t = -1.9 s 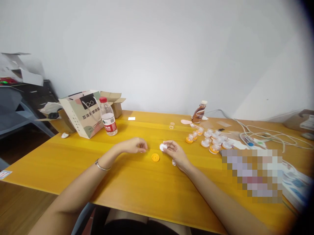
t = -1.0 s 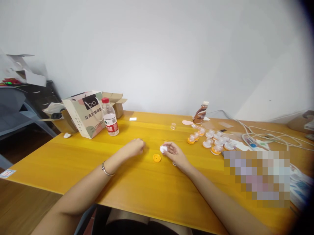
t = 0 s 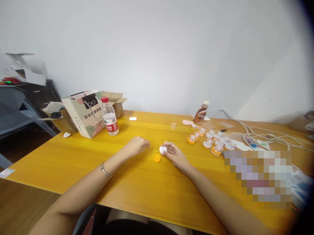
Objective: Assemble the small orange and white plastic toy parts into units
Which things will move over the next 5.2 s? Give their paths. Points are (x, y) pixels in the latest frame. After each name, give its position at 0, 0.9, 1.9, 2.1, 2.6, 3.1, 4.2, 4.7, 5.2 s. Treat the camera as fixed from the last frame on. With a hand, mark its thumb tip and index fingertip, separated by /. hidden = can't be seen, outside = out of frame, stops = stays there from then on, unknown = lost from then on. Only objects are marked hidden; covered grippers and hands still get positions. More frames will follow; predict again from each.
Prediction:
orange round plastic cap: (157, 158) (157, 158) (157, 158) (157, 157) (153, 153) (157, 146) (160, 148) stops
white round plastic part: (163, 149) (159, 153) (163, 149) (166, 145) (174, 140) (171, 141) (162, 150) stops
left hand: (147, 145)/(149, 147) (158, 148)/(159, 150) (157, 145)/(157, 144) (159, 159)/(160, 150) (152, 157)/(158, 152) (156, 150)/(158, 144) (161, 151)/(162, 144) stops
right hand: (163, 152)/(163, 147) (160, 154)/(161, 148) (163, 150)/(164, 145) (167, 148)/(167, 142) (173, 143)/(175, 138) (170, 144)/(172, 138) (162, 152)/(162, 145) stops

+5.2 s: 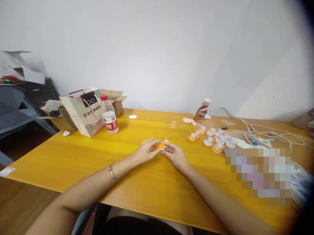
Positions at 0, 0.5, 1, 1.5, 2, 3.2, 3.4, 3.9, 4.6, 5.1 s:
orange round plastic cap: (160, 147) (150, 159) (150, 161) (150, 161) (150, 161) (156, 143) (158, 143) (159, 146) stops
white round plastic part: (162, 149) (163, 147) (158, 155) (159, 155) (160, 152) (163, 144) (163, 144) (163, 146) stops
left hand: (162, 150)/(163, 144) (148, 165)/(153, 159) (158, 153)/(160, 153) (155, 156)/(159, 154) (155, 156)/(161, 154) (155, 147)/(157, 140) (158, 149)/(158, 141) (160, 151)/(160, 145) stops

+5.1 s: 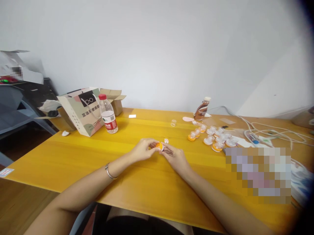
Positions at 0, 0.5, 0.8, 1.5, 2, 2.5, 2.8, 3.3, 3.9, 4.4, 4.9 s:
orange round plastic cap: (159, 146) (160, 147) (159, 146) (160, 148) (160, 148) (152, 143) (147, 153) (147, 161) (147, 161) (147, 161) (152, 149)
white round plastic part: (162, 148) (162, 149) (162, 148) (162, 150) (162, 149) (161, 146) (162, 146) (159, 153) (160, 153) (158, 153) (163, 144)
left hand: (160, 148)/(161, 146) (160, 150)/(162, 146) (160, 148)/(161, 146) (159, 151)/(161, 146) (159, 151)/(163, 145) (151, 147)/(154, 140) (146, 157)/(152, 152) (158, 151)/(159, 150) (157, 154)/(158, 152) (159, 148)/(156, 147) (151, 155)/(155, 148)
right hand: (161, 152)/(159, 144) (160, 152)/(159, 145) (160, 152)/(159, 145) (159, 153)/(158, 146) (160, 152)/(160, 144) (162, 150)/(162, 142) (163, 148)/(163, 143) (159, 154)/(160, 149) (160, 154)/(162, 152) (160, 154)/(159, 149) (165, 146)/(164, 140)

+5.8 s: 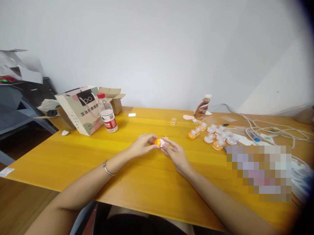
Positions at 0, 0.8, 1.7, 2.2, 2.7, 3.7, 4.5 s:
orange round plastic cap: (158, 142) (160, 142) (161, 143) (162, 142) (158, 144) (156, 161) (156, 161)
white round plastic part: (162, 143) (162, 144) (163, 145) (163, 144) (160, 147) (156, 165) (156, 165)
left hand: (159, 147)/(158, 140) (161, 147)/(160, 141) (160, 147)/(163, 141) (161, 147)/(163, 138) (159, 149)/(161, 142) (170, 146)/(168, 145) (162, 137)/(164, 135)
right hand: (163, 145)/(162, 138) (162, 146)/(160, 141) (164, 145)/(163, 142) (165, 144)/(162, 141) (165, 143)/(161, 143) (170, 151)/(173, 153) (166, 142)/(164, 143)

